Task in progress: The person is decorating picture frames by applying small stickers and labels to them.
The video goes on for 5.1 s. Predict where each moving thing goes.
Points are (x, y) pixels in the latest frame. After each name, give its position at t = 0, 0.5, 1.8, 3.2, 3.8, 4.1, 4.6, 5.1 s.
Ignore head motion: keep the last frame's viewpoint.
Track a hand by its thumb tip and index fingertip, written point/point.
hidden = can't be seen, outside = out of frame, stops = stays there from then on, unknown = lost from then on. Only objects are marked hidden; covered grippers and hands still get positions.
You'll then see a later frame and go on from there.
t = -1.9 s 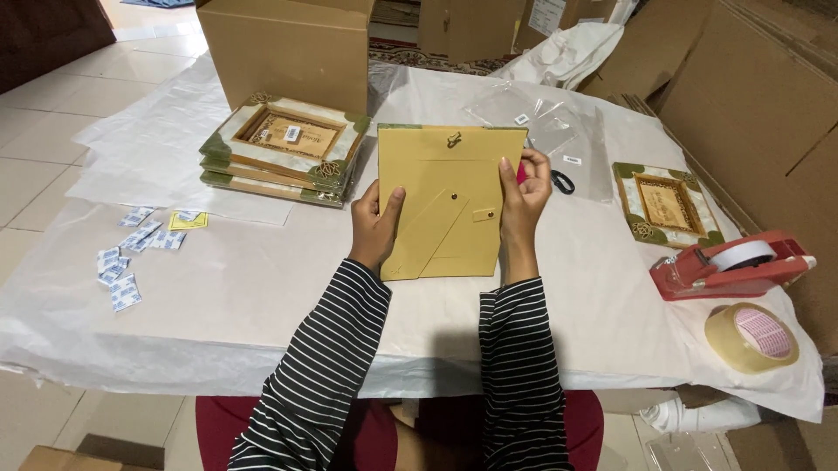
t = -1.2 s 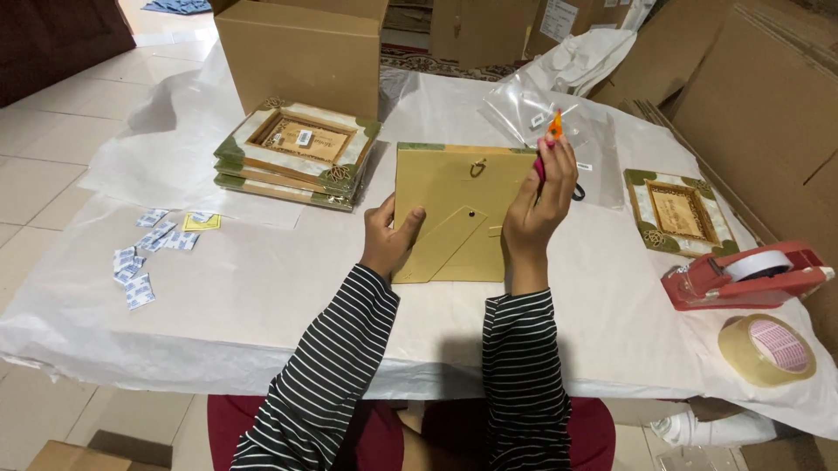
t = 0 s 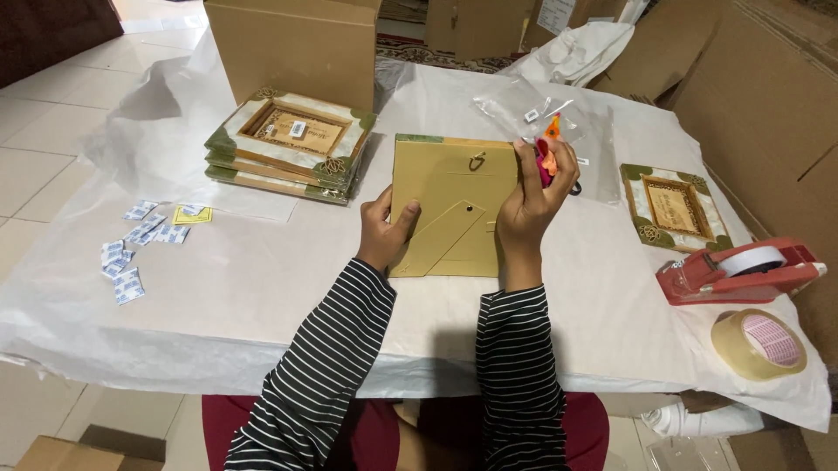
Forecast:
picture frame with tan backing: (460, 207) (462, 207) (461, 207) (447, 196) (438, 190) stops
small multicolored cloth: (546, 154) (529, 154) (483, 167) (447, 165) (403, 216) (442, 189) (479, 185) (469, 197)
left hand: (419, 198)/(412, 208) (419, 196)/(413, 209) (417, 199)/(413, 207) (392, 186)/(397, 205) (385, 182)/(387, 209) stops
right hand: (532, 163)/(517, 142) (482, 181)/(501, 148) (439, 191)/(469, 150) (421, 191)/(433, 157) (392, 223)/(396, 224) (436, 196)/(428, 191) (470, 178)/(480, 163) (467, 182)/(461, 177)

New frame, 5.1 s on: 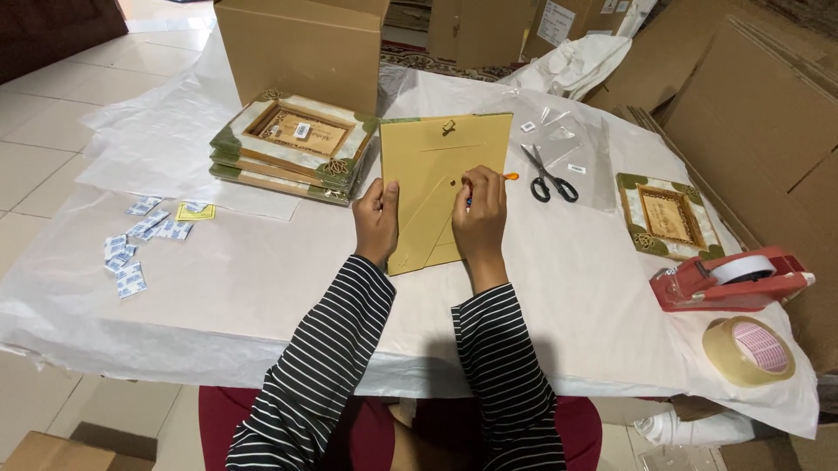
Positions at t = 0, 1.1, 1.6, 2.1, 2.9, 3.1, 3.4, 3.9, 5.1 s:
small multicolored cloth: (471, 198) (452, 182) (460, 191) (464, 194) (463, 198) (468, 197) (474, 196) (457, 194) (463, 202)
right hand: (470, 183)/(464, 178) (448, 189)/(442, 187) (447, 187)/(454, 166) (453, 185)/(455, 173) (450, 187)/(454, 179) (462, 186)/(461, 180) (468, 181)/(470, 181) (455, 187)/(449, 181) (462, 190)/(451, 180)

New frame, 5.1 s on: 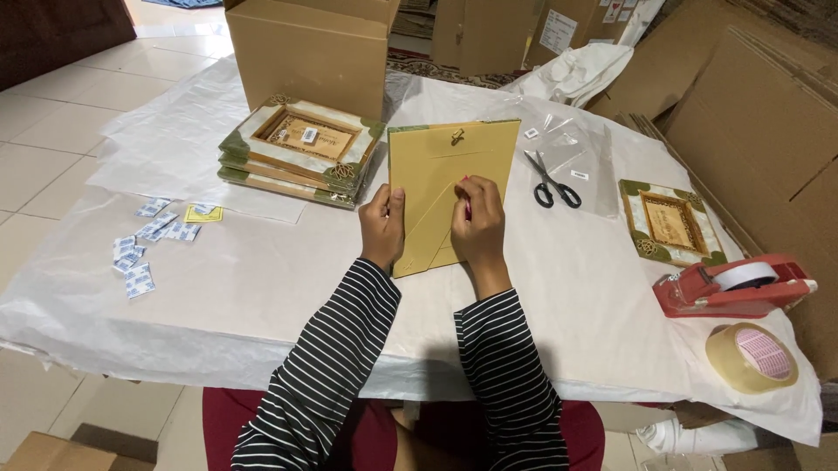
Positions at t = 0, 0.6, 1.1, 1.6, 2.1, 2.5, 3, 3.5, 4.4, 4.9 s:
picture frame with tan backing: (449, 196) (450, 196) (449, 195) (449, 196) (448, 195) (443, 192) (432, 189) (434, 188) (452, 197) (450, 196)
small multicolored cloth: (467, 207) (451, 206) (405, 232) (453, 197) (482, 199) (475, 200) (455, 214) (457, 215) (460, 204) (468, 205)
left hand: (394, 190)/(401, 207) (395, 191)/(400, 210) (393, 191)/(399, 211) (393, 190)/(401, 208) (405, 191)/(404, 202) (400, 190)/(400, 202) (395, 184)/(397, 199) (398, 184)/(400, 197) (414, 195)/(410, 204) (410, 195)/(408, 204)
right hand: (467, 194)/(457, 185) (448, 199)/(440, 188) (407, 230)/(397, 224) (453, 195)/(453, 183) (474, 192)/(482, 187) (465, 197)/(475, 191) (452, 206)/(460, 196) (455, 200)/(463, 196) (461, 201)/(456, 195) (471, 196)/(468, 180)

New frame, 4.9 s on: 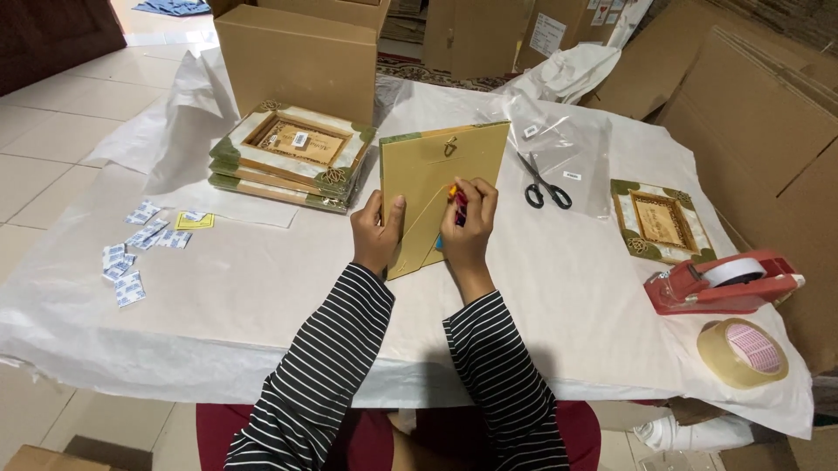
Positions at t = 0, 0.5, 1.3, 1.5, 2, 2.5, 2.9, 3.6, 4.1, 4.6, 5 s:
small multicolored cloth: (457, 207) (451, 208) (443, 196) (437, 197) (411, 224) (406, 236) (436, 204) (445, 213) (425, 243) (420, 258) (421, 260)
left hand: (400, 198)/(397, 206) (396, 199)/(395, 208) (398, 196)/(398, 207) (396, 198)/(395, 208) (398, 193)/(396, 204) (392, 197)/(393, 209) (396, 197)/(397, 210) (415, 199)/(397, 203) (411, 191)/(392, 197) (380, 189)/(386, 204) (376, 190)/(385, 208)
right hand: (460, 198)/(456, 182) (460, 196)/(456, 190) (446, 200)/(440, 187) (444, 205)/(434, 192) (414, 223)/(408, 217) (404, 227)/(402, 223) (434, 197)/(437, 187) (448, 212)/(454, 204) (427, 241)/(433, 230) (420, 257)/(427, 247) (417, 259)/(427, 249)

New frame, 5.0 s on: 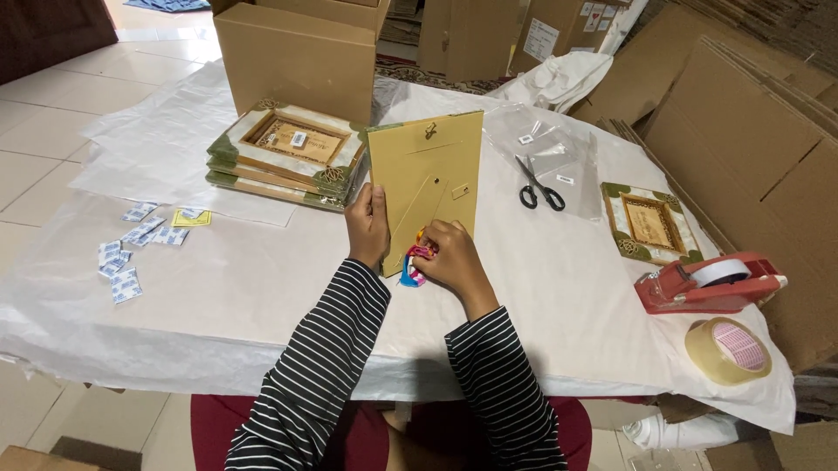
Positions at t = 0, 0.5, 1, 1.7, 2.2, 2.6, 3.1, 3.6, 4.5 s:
picture frame with tan backing: (424, 190) (432, 193) (449, 204) (447, 203) (438, 195) (444, 200) (454, 209) (441, 196) (439, 206)
small multicolored cloth: (418, 259) (432, 239) (466, 218) (438, 227) (405, 254) (420, 236) (467, 218) (466, 219) (462, 223)
left hand: (374, 188)/(382, 207) (383, 194)/(388, 212) (400, 212)/(399, 229) (396, 211)/(400, 227) (383, 201)/(393, 214) (389, 209)/(395, 222) (401, 219)/(401, 234) (388, 210)/(395, 226) (384, 207)/(391, 229)
right hand: (414, 258)/(424, 248) (433, 234)/(438, 226) (478, 211)/(479, 204) (440, 226)/(436, 219) (400, 252)/(400, 252) (420, 234)/(418, 229) (468, 210)/(470, 205) (471, 217)/(469, 207) (475, 212)/(473, 209)

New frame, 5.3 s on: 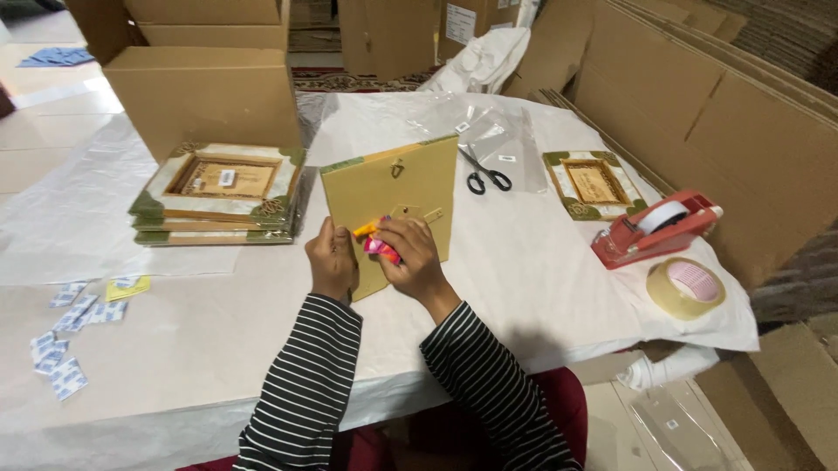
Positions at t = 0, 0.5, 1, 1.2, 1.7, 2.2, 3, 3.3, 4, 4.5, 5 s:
small multicolored cloth: (378, 243) (367, 267) (391, 223) (398, 220) (417, 224) (413, 228) (397, 256) (417, 227) (383, 223) (390, 210) (422, 212)
left hand: (335, 232)/(347, 236) (330, 231)/(347, 237) (326, 229)/(340, 238) (333, 231)/(345, 241) (329, 228)/(344, 243) (327, 230)/(343, 237) (339, 224)/(345, 237) (340, 225)/(348, 237) (343, 224)/(351, 240) (347, 224)/(349, 239) (364, 230)/(354, 237)
right hand: (377, 245)/(373, 237) (355, 266)/(361, 258) (394, 224)/(390, 217) (405, 220)/(399, 210) (417, 217)/(418, 217) (411, 223)/(412, 228) (392, 251)/(397, 252) (411, 228)/(415, 222) (373, 225)/(384, 213) (398, 215)/(395, 208) (418, 212)/(423, 207)

